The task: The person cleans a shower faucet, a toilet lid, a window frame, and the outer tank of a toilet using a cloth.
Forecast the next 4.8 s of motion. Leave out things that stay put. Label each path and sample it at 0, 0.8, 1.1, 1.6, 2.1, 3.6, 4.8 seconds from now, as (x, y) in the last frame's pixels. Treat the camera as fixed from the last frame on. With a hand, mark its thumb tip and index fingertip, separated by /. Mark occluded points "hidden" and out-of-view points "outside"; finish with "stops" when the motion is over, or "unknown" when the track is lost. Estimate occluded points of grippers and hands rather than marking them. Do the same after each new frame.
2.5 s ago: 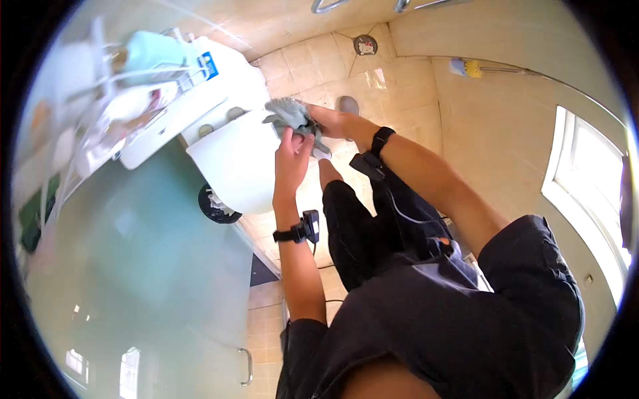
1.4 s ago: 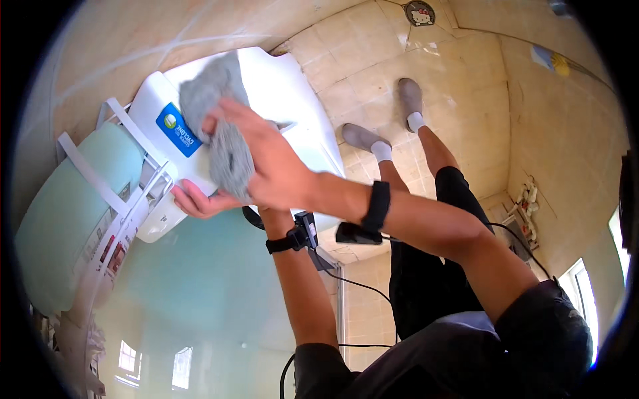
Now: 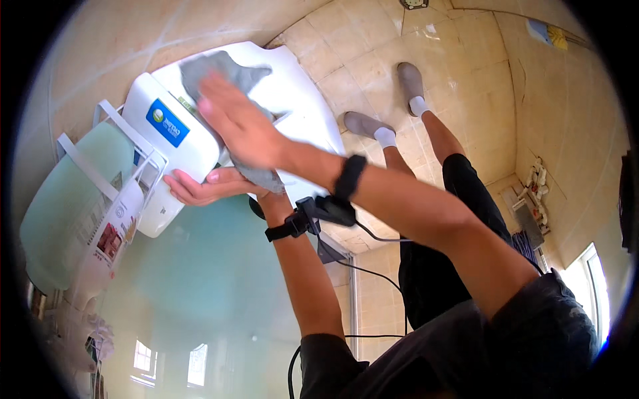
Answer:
gray cleaning cloth: (228, 90) (260, 79) (264, 79) (265, 58) (292, 92) (316, 116) (353, 156)
left hand: (220, 154)/(184, 164) (205, 195)/(161, 181) (208, 203)/(166, 191) (198, 203)/(165, 189) (208, 215)/(172, 198) (204, 222)/(174, 205) (198, 197)/(183, 184)
right hand: (206, 114)/(199, 94) (242, 58)/(237, 48) (238, 68)/(232, 67) (246, 53)/(245, 49) (280, 84)/(285, 79) (306, 115)/(307, 110) (343, 126)/(342, 141)

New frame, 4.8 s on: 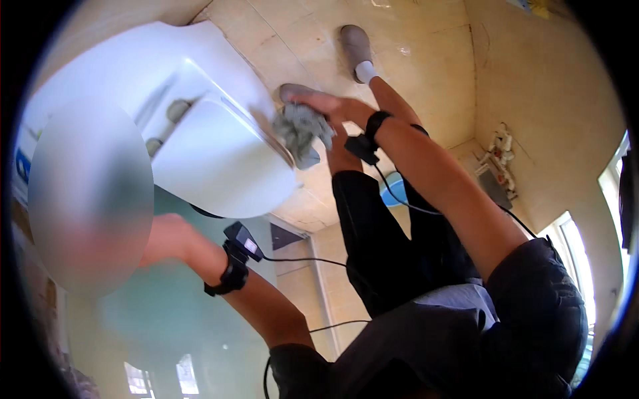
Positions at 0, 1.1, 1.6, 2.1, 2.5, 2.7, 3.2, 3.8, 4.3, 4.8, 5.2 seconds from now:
gray cleaning cloth: (302, 132) (278, 122) (213, 49) (212, 70) (224, 95) (192, 73) (187, 74) (204, 93) (199, 95) (206, 96) (222, 75)
left hand: (89, 256)/(70, 235) (270, 137)/(276, 130) (244, 134)/(216, 139) (246, 138)/(219, 142) (245, 139)/(219, 142) (244, 139)/(219, 140) stops
right hand: (289, 95)/(287, 113) (290, 132)/(278, 118) (218, 53)/(215, 42) (219, 75)/(211, 63) (235, 104)/(223, 92) (205, 86)/(194, 72) (208, 87)/(193, 79) (226, 93)/(211, 96) (223, 93)/(205, 99) (223, 90)/(205, 99) (250, 71)/(219, 80)

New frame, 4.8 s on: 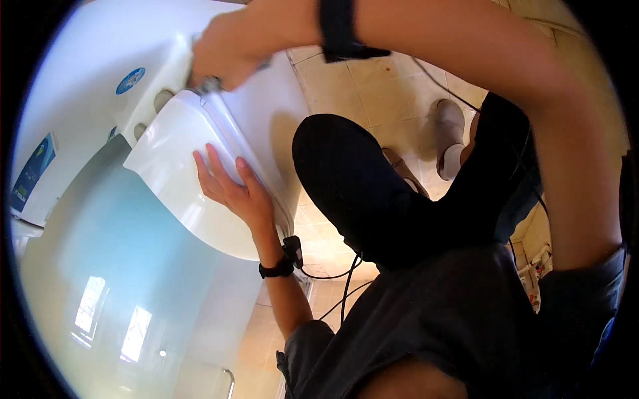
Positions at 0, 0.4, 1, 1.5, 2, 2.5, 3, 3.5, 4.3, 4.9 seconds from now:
gray cleaning cloth: (208, 84) (233, 60) (194, 85) (190, 46) (223, 5) (186, 8) outside (231, 27) (265, 21) (223, 34)
right hand: (231, 83)/(208, 88) (276, 66)/(227, 65) (223, 74)/(199, 85) (228, 54)/(186, 53) (233, 17)/(214, 0) (195, 23)/(198, 4) (254, 12)/(264, 16) (236, 52)/(243, 32) (257, 34)/(264, 29) (232, 54)/(230, 35)

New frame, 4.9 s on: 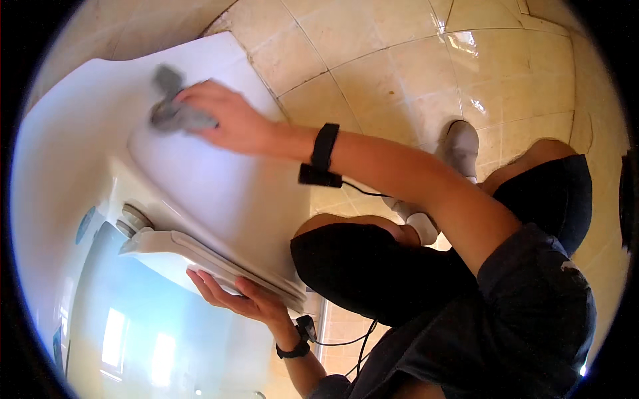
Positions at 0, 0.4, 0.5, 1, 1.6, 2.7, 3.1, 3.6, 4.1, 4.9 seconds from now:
gray cleaning cloth: (175, 107) (170, 123) (143, 147) (224, 87) (232, 64) (233, 114) (247, 74) (251, 87) (247, 73) (218, 119)
right hand: (193, 130)/(184, 106) (189, 144)/(173, 120) (171, 161)/(148, 138) (229, 106)/(221, 89) (229, 71)/(232, 56) (240, 139)/(240, 121) (247, 82)/(254, 73) (252, 94)/(261, 91) (247, 83)/(254, 80) (223, 139)/(223, 121)

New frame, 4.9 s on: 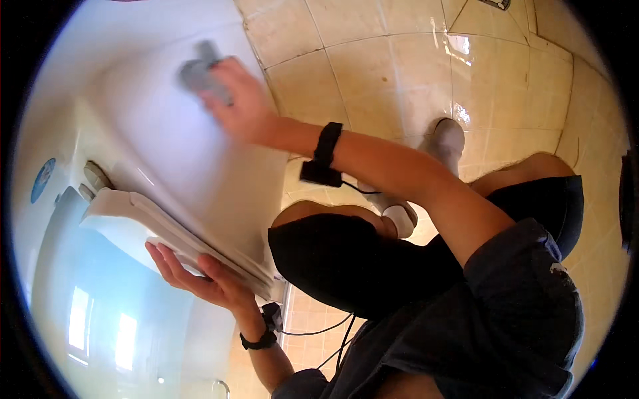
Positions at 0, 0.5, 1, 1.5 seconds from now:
gray cleaning cloth: (203, 75) (136, 91) (174, 153) (191, 177)
right hand: (204, 98)/(208, 78) (155, 121)/(149, 100) (197, 169)/(177, 157) (219, 195)/(199, 194)

